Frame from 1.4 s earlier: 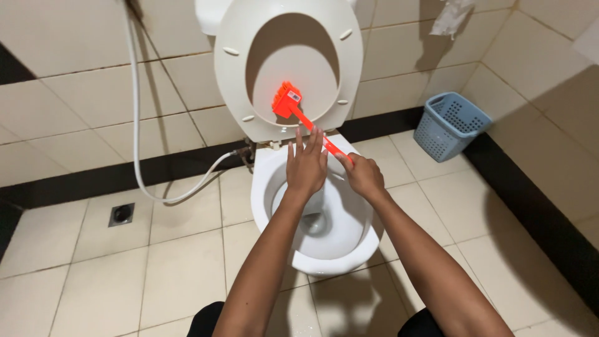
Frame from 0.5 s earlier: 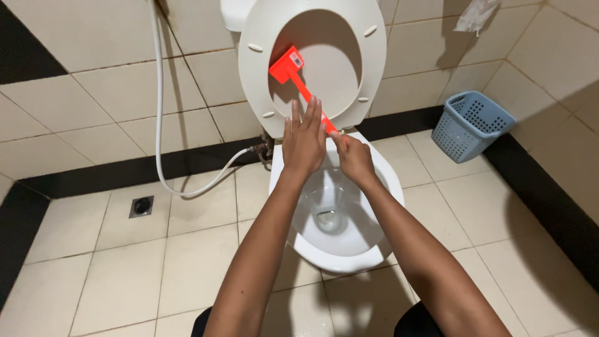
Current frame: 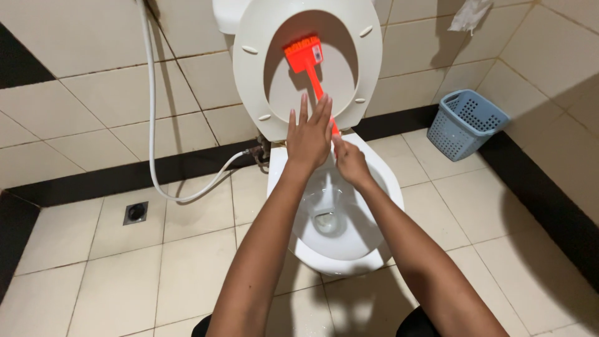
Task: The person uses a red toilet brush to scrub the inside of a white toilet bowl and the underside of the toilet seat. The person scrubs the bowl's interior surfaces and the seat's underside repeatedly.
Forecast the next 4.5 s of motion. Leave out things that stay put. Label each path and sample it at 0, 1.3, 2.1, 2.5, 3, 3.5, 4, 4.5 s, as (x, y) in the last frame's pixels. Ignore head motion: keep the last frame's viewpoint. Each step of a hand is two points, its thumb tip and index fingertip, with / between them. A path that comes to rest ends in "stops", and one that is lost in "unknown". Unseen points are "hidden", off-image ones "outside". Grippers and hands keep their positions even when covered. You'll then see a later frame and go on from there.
red toilet brush: (318, 92) (326, 112) (324, 79) (321, 107) (320, 79) (316, 116) (323, 117) (326, 123)
left hand: (330, 124)/(328, 99) (332, 145)/(335, 121) (331, 110)/(333, 84) (327, 141)/(330, 115) (329, 111)/(328, 85) (323, 150)/(326, 124) (335, 146)/(334, 123) (337, 148)/(333, 125)
right hand: (335, 135)/(336, 159) (338, 153)/(337, 175) (336, 122)/(334, 149) (333, 148)/(333, 169) (331, 123)/(327, 151) (330, 156)/(330, 172) (349, 148)/(358, 158) (356, 144)/(367, 152)

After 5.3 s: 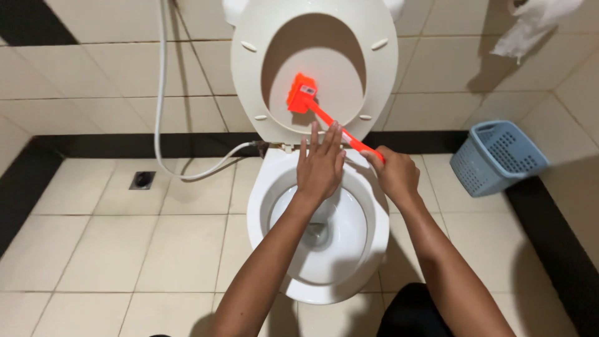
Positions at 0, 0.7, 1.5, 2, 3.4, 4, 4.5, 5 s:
red toilet brush: (330, 122) (310, 111) (299, 123) (268, 107) (252, 117) (260, 130) (258, 137) (264, 138)
left hand: (343, 153)/(339, 127) (321, 145)/(317, 116) (310, 161)/(306, 133) (279, 150)/(271, 117) (245, 163)/(247, 131) (251, 175)/(255, 142) (248, 180)/(254, 150) (253, 185)/(261, 152)
right hand: (362, 152)/(375, 163) (342, 143)/(351, 148) (331, 162)/(340, 167) (295, 155)/(300, 160) (259, 174)/(254, 182) (262, 181)/(256, 194) (259, 185)/(255, 199) (266, 188)/(261, 192)

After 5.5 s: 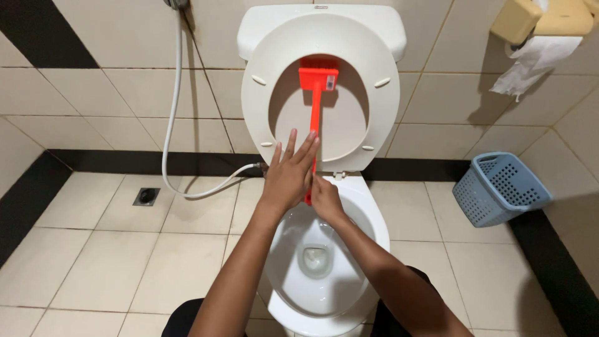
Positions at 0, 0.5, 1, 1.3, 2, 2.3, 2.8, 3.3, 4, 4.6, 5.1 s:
red toilet brush: (314, 125) (316, 127) (312, 158) (308, 132) (307, 133) (313, 154) (319, 119) (342, 144) (335, 133) (319, 133) (314, 148)
left hand: (309, 170)/(317, 138) (310, 170)/(317, 139) (311, 195)/(316, 171) (307, 177)/(312, 146) (309, 175)/(312, 147) (318, 195)/(319, 169) (317, 163)/(321, 134) (325, 185)/(335, 159) (322, 177)/(329, 149) (319, 176)/(320, 147) (313, 192)/(313, 164)
right hand: (314, 176)/(310, 184) (314, 173)/(309, 188) (319, 202)/(319, 217) (312, 180)/(310, 193) (314, 179)/(314, 196) (322, 200)/(324, 215) (323, 172)/(317, 175) (315, 197)/(312, 194) (316, 190)/(316, 191) (320, 184)/(316, 189) (316, 194)/(316, 208)

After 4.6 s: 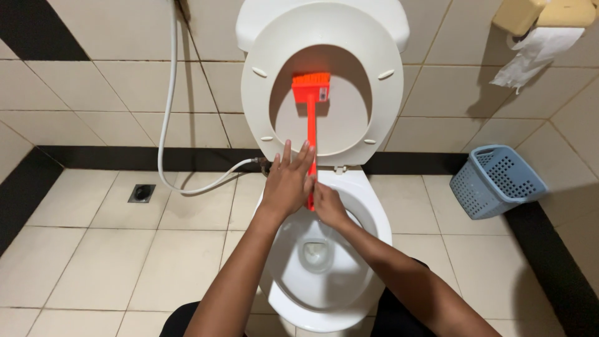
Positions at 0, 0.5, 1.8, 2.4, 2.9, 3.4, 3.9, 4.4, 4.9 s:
red toilet brush: (312, 132) (306, 147) (332, 156) (328, 153) (359, 161) (340, 154) (351, 159) (319, 142) (337, 162)
left hand: (313, 178)/(313, 147) (307, 194)/(306, 165) (343, 193)/(342, 161) (340, 190)/(337, 160) (371, 201)/(367, 168) (356, 194)/(349, 163) (362, 200)/(361, 169) (333, 181)/(327, 150) (350, 204)/(349, 172)
right hand: (313, 185)/(309, 190) (310, 195)/(309, 209) (369, 179)/(385, 182) (364, 176)/(382, 178) (397, 186)/(417, 189) (377, 179)/(396, 183) (388, 186)/(406, 190) (354, 170)/(371, 179) (374, 192)/(388, 194)

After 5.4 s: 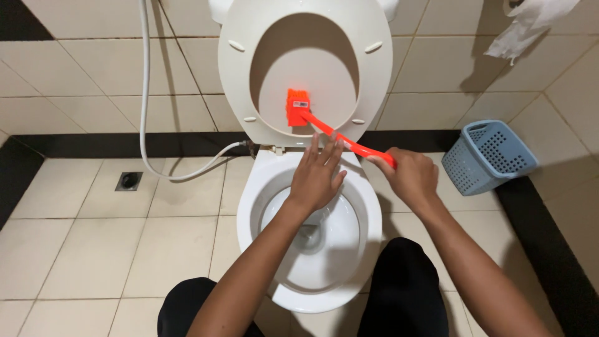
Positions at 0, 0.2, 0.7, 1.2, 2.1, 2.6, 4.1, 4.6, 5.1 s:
red toilet brush: (332, 133) (344, 136) (340, 143) (333, 144) (298, 127) (293, 107) (291, 116) (294, 115) (300, 114)
left hand: (344, 173)/(341, 140) (356, 177)/(353, 143) (349, 184)/(348, 151) (345, 185)/(341, 153) (320, 159)/(305, 123) (309, 138)/(286, 105) (322, 153)/(294, 120) (324, 153)/(298, 119) (327, 156)/(303, 122)
right hand: (368, 160)/(389, 164) (382, 163)/(404, 167) (376, 172)/(401, 178) (369, 173)/(392, 180) (334, 152)/(354, 159) (330, 134)/(349, 137) (333, 146)/(348, 153) (338, 148)/(352, 156) (336, 154)/(342, 160)

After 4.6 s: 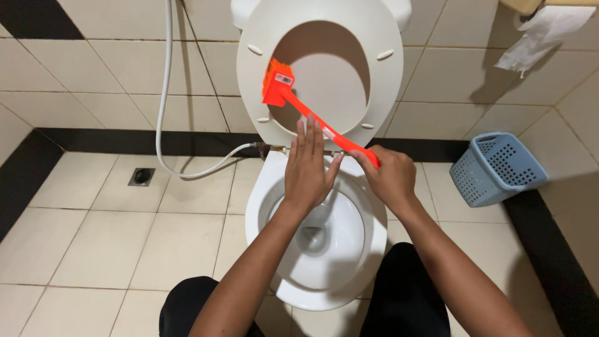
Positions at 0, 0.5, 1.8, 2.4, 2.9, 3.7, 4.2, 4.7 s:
red toilet brush: (312, 117) (317, 116) (321, 124) (323, 141) (326, 127) (317, 124) stops
left hand: (340, 156)/(316, 121) (342, 159)/(321, 125) (316, 164)/(323, 139) (326, 170)/(324, 155) (326, 164)/(325, 142) (326, 168)/(320, 138) (327, 171)/(320, 140) (332, 163)/(322, 133)
right hand: (353, 151)/(366, 160) (350, 157)/(357, 165) (320, 181)/(311, 190) (312, 193)/(301, 200) (309, 184)/(300, 191) (323, 178)/(316, 191) (328, 181)/(326, 189) (348, 159)/(358, 170)

